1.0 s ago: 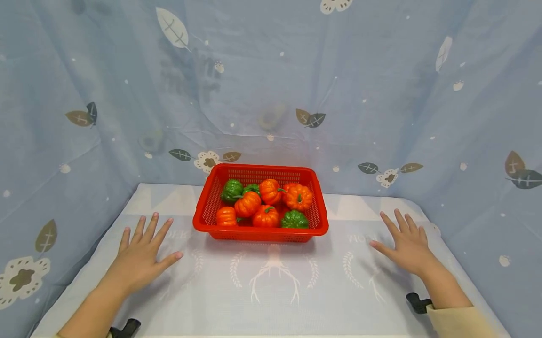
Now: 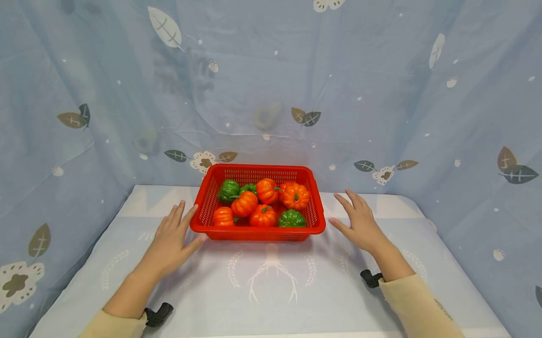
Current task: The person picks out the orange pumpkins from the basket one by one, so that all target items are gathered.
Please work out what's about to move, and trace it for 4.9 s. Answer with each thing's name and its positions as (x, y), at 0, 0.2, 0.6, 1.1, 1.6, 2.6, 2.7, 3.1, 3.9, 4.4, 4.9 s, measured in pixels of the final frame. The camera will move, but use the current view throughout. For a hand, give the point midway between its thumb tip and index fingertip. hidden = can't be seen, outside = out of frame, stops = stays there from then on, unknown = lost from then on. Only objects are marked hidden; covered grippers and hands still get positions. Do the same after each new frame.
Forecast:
small orange pumpkin: (295, 197) (295, 197) (295, 197) (295, 197) (295, 197) (293, 198) (294, 197) (299, 192) (336, 189) (341, 194) (341, 197)
right hand: (330, 208) (325, 203) (314, 194) (304, 186) (295, 187) (291, 191) (292, 190) (299, 186) (342, 184) (347, 188) (347, 191)

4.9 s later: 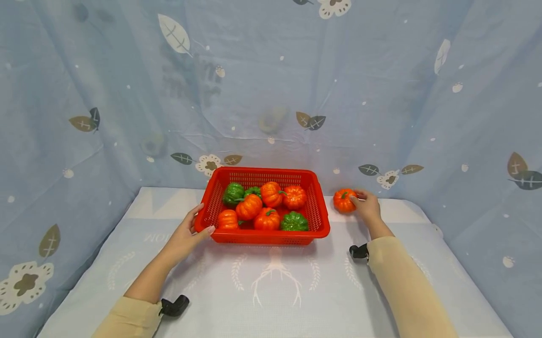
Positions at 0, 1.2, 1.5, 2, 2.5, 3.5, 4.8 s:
right hand: (352, 194) (354, 199) (355, 199) (357, 195) (339, 196) (272, 196) (247, 200)

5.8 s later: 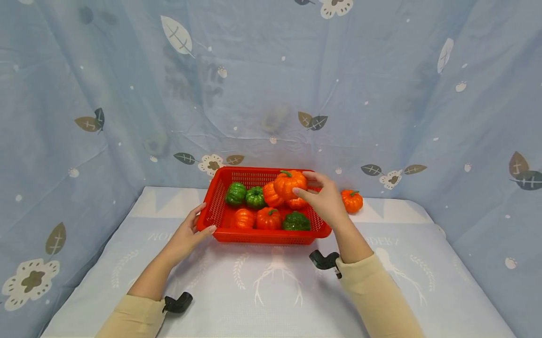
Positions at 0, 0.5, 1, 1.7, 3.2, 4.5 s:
small orange pumpkin: (290, 185) (340, 179) (375, 187) (381, 199) (374, 203) (374, 203)
right hand: (294, 182) (347, 179) (383, 187) (388, 199) (381, 204) (307, 196)

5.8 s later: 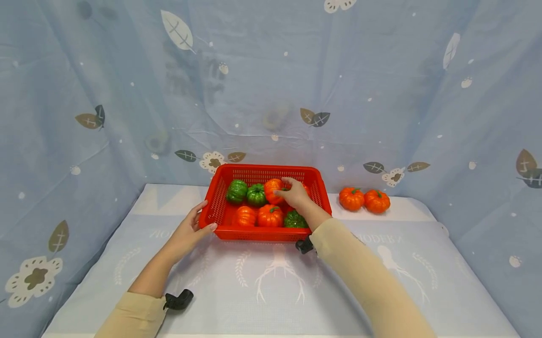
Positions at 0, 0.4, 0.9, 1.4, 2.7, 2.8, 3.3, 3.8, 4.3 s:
small orange pumpkin: (274, 192) (272, 194) (272, 194) (284, 184) (382, 197) (390, 198) (404, 203) (404, 211) (403, 209)
right hand: (274, 185) (271, 187) (270, 187) (283, 179) (384, 192) (391, 193) (406, 197) (405, 205) (406, 206)

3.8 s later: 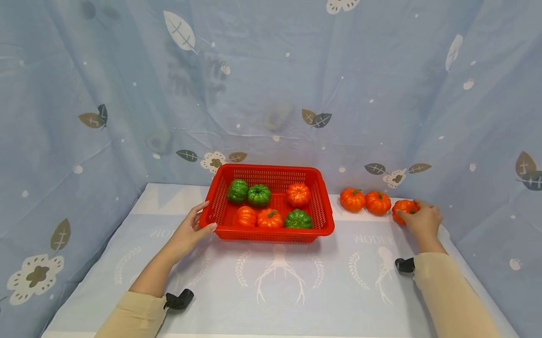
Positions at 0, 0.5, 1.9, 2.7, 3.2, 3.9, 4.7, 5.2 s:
right hand: (407, 206) (407, 207) (413, 208) (393, 207) (359, 205) (297, 203) (269, 209) (266, 213)

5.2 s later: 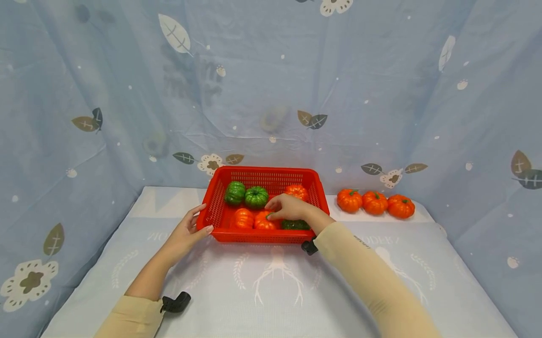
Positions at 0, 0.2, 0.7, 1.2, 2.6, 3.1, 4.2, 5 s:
small orange pumpkin: (266, 221) (266, 221) (265, 222) (263, 221) (317, 202) (351, 211) (359, 223) (358, 222)
right hand: (263, 214) (263, 216) (261, 217) (259, 216) (319, 193) (356, 202) (365, 215) (360, 219)

